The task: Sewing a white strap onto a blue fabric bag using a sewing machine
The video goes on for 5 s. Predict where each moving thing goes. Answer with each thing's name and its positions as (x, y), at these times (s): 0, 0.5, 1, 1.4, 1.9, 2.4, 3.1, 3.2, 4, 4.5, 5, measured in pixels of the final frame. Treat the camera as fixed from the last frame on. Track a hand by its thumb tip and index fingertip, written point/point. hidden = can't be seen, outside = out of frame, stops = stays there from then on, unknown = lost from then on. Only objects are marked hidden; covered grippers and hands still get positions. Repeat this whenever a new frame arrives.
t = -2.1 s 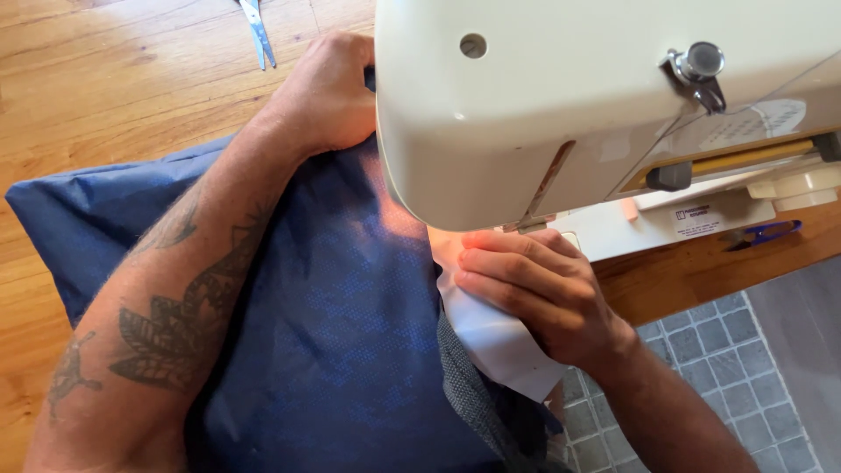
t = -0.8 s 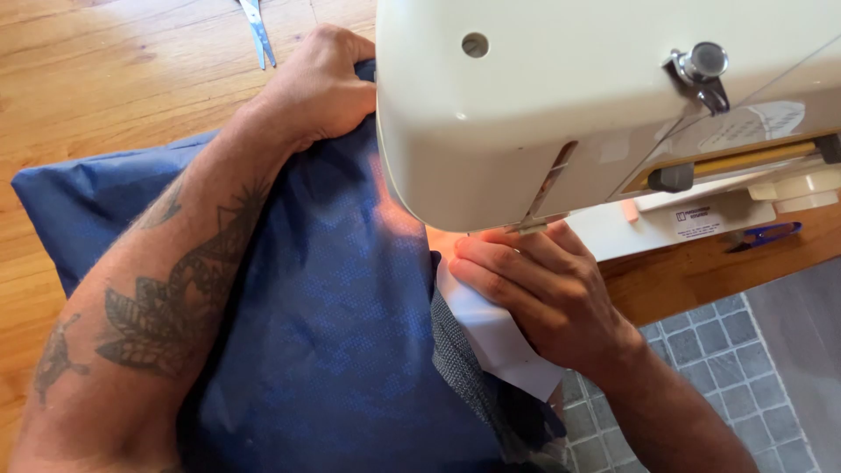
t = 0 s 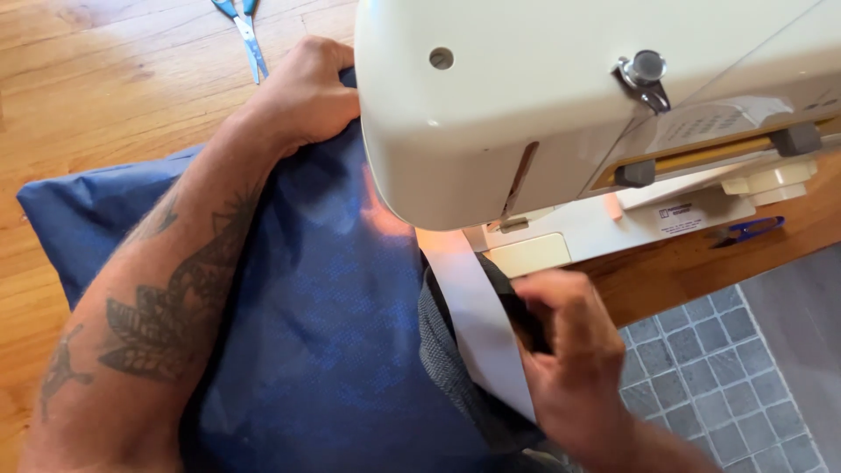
blue fabric bag with black handles: (313, 305) (280, 299) (281, 275) (287, 293) (287, 299) (230, 280) (251, 282) (256, 281) (263, 301) (267, 313) (267, 315)
white fabric strap: (470, 300) (482, 294) (513, 308) (492, 309) (477, 312) (601, 285) (553, 313) (566, 304) (474, 283) (474, 273) (490, 277)
left hand: (382, 103)/(378, 106) (330, 94)/(282, 160) (350, 66)/(283, 48) (346, 77)/(346, 76) (369, 83)/(367, 38) (446, 281)/(388, 294) (424, 377)/(508, 310) (482, 347)/(532, 318) (482, 381)/(455, 367) (483, 383)/(468, 368) (481, 371)/(453, 382)
right hand: (493, 312)/(519, 292) (450, 379)/(449, 306) (459, 418)/(448, 365) (500, 346)/(528, 284) (532, 322)/(479, 291) (604, 257)/(553, 233) (517, 318)/(544, 295) (537, 306)/(571, 314) (472, 340)/(521, 339) (495, 336)/(504, 310) (516, 352)/(513, 330)

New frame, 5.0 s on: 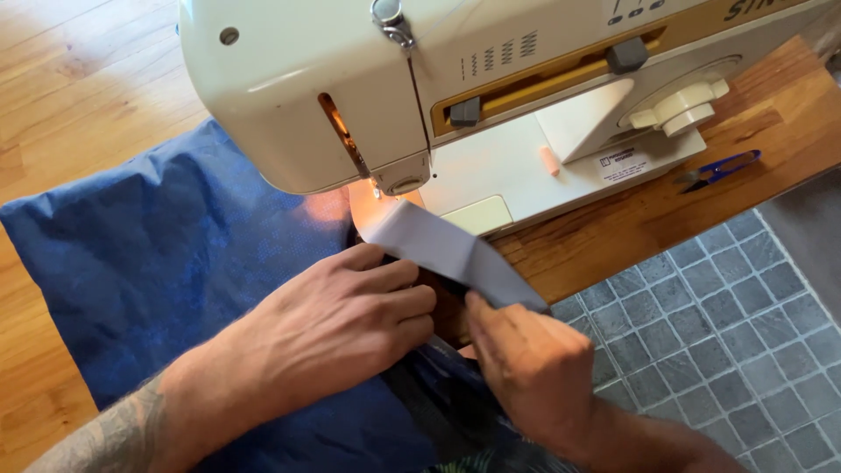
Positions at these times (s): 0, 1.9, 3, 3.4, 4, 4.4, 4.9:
blue fabric bag with black handles: (217, 296) (236, 306) (209, 299) (196, 300) (211, 305) (222, 306) (230, 307)
white fabric strap: (440, 246) (266, 270) (223, 291) (223, 284) (217, 284) (223, 282) (230, 278)
left hand: (423, 331)/(395, 342) (354, 326)/(368, 321) (354, 321)/(383, 314) (352, 315)/(379, 308) (345, 314)/(360, 303) (355, 321)/(345, 310) (348, 303)/(338, 303)

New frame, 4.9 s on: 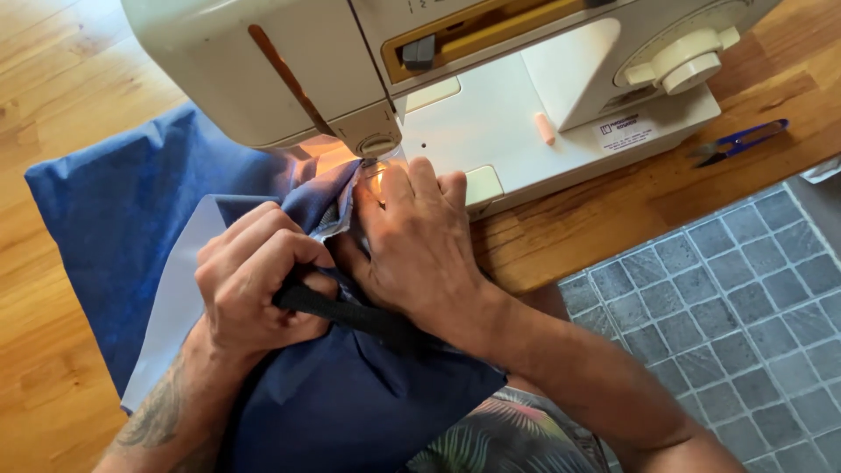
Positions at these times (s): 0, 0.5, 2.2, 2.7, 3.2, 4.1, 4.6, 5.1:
blue fabric bag with black handles: (210, 269) (196, 275) (196, 286) (189, 287) (170, 279) (173, 265) (147, 285) (52, 347)
white fabric strap: (204, 236) (206, 253) (222, 252) (214, 264) (207, 262) (210, 263) (173, 289) (145, 280)
blue thread snips: (742, 142) (742, 142) (742, 142) (742, 142) (714, 176) (358, 190) (363, 254) (241, 400)
left hand: (323, 266)/(320, 270) (330, 272)/(343, 265) (362, 291)/(364, 243) (345, 293)/(344, 238) (329, 298)/(323, 259) (318, 293)/(314, 267) (279, 300)/(276, 287) (168, 370)/(177, 380)
right hand: (338, 226)/(375, 213) (420, 142)/(415, 145) unknown

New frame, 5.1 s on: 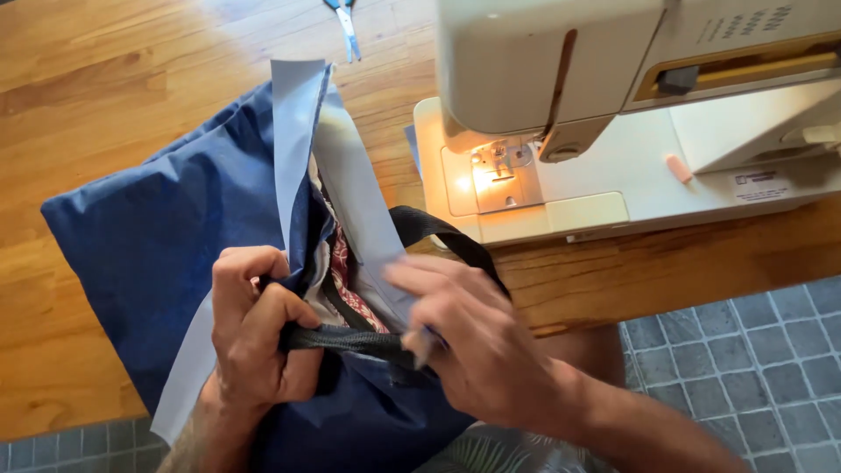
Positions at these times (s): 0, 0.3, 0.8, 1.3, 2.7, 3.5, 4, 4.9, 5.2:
blue fabric bag with black handles: (223, 263) (210, 265) (289, 255) (303, 260) (307, 268) (305, 250) (307, 255) (297, 231) (317, 249)
white fabric strap: (286, 223) (280, 219) (308, 256) (346, 277) (473, 270) (486, 253) (488, 239) (459, 212) (485, 243)
blue thread snips: (423, 342) (401, 275) (442, 265) (556, 340) (653, 304) (665, 266) stops
left hand: (298, 310)/(302, 321) (297, 338)/(307, 351) (377, 298)/(384, 297) (416, 341)/(489, 247) (423, 303)/(409, 209) (441, 304)/(433, 201) (168, 158)/(111, 147) unknown
right hand: (409, 324)/(412, 319) (363, 297)/(384, 286) (427, 278)/(416, 280) (488, 372)/(530, 350) (633, 319)/(649, 296) (510, 235)/(475, 207) (512, 223)/(474, 209) (490, 197)/(468, 185) (507, 227)/(485, 222)

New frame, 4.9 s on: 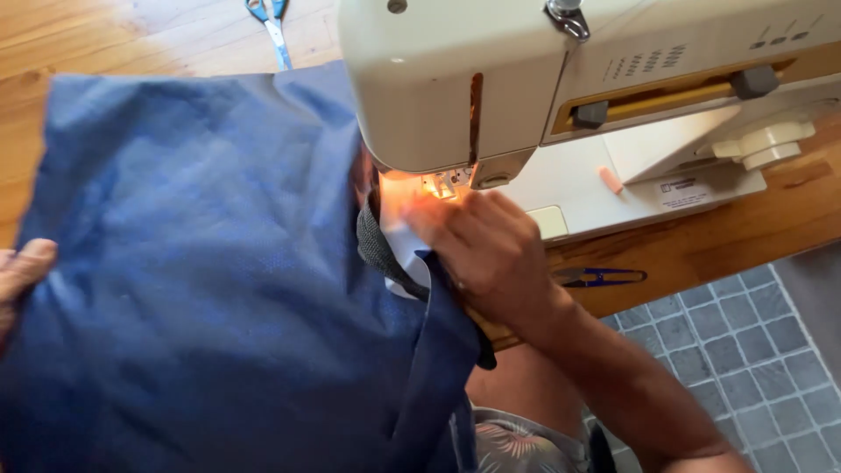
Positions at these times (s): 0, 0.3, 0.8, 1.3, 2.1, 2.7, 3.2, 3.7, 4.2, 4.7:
blue fabric bag with black handles: (223, 276) (261, 279) (271, 295) (273, 289) (274, 299) (273, 306) (276, 293) (280, 280) (291, 275) (294, 278)
white fabric strap: (405, 236) (434, 267) (444, 261) (461, 256) (438, 260) (430, 272) (458, 228) (451, 225) (451, 227) (459, 225)
right hand: (433, 224)/(411, 210) (453, 253)/(431, 247) (467, 267)/(448, 259) (511, 329)/(478, 296) (446, 276)/(441, 274) (460, 307)/(431, 287) (457, 180)/(486, 159) (449, 180)/(471, 160) (454, 182)/(466, 164) (466, 181)/(472, 168)

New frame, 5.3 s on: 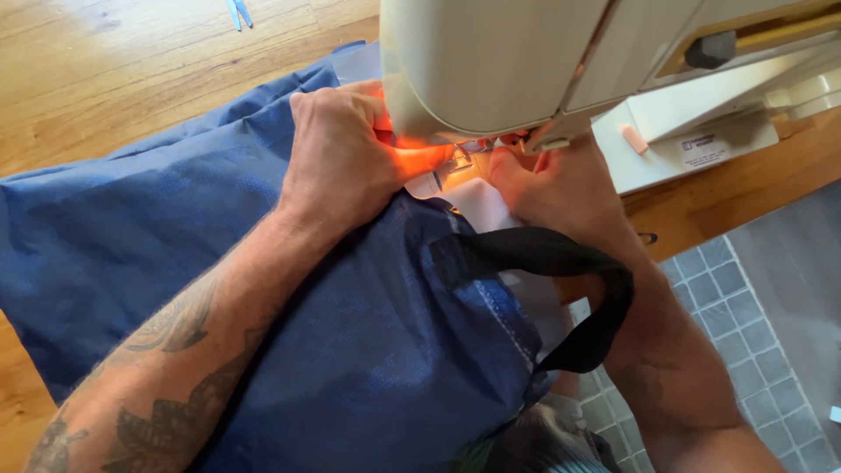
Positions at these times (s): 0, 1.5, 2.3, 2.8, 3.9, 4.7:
white fabric strap: (476, 204) (473, 201) (453, 222) (448, 218) (450, 210) (425, 197)
left hand: (453, 142)/(363, 157) (383, 163)/(380, 157) (425, 185)/(378, 162) (421, 143)/(372, 165) (395, 151)/(386, 159) (363, 136)/(374, 82)
right hand: (500, 155)/(490, 144) (516, 161)/(481, 158) (505, 198)/(479, 210) (484, 185)/(449, 173) (499, 185)/(461, 184) (465, 174)/(467, 186)

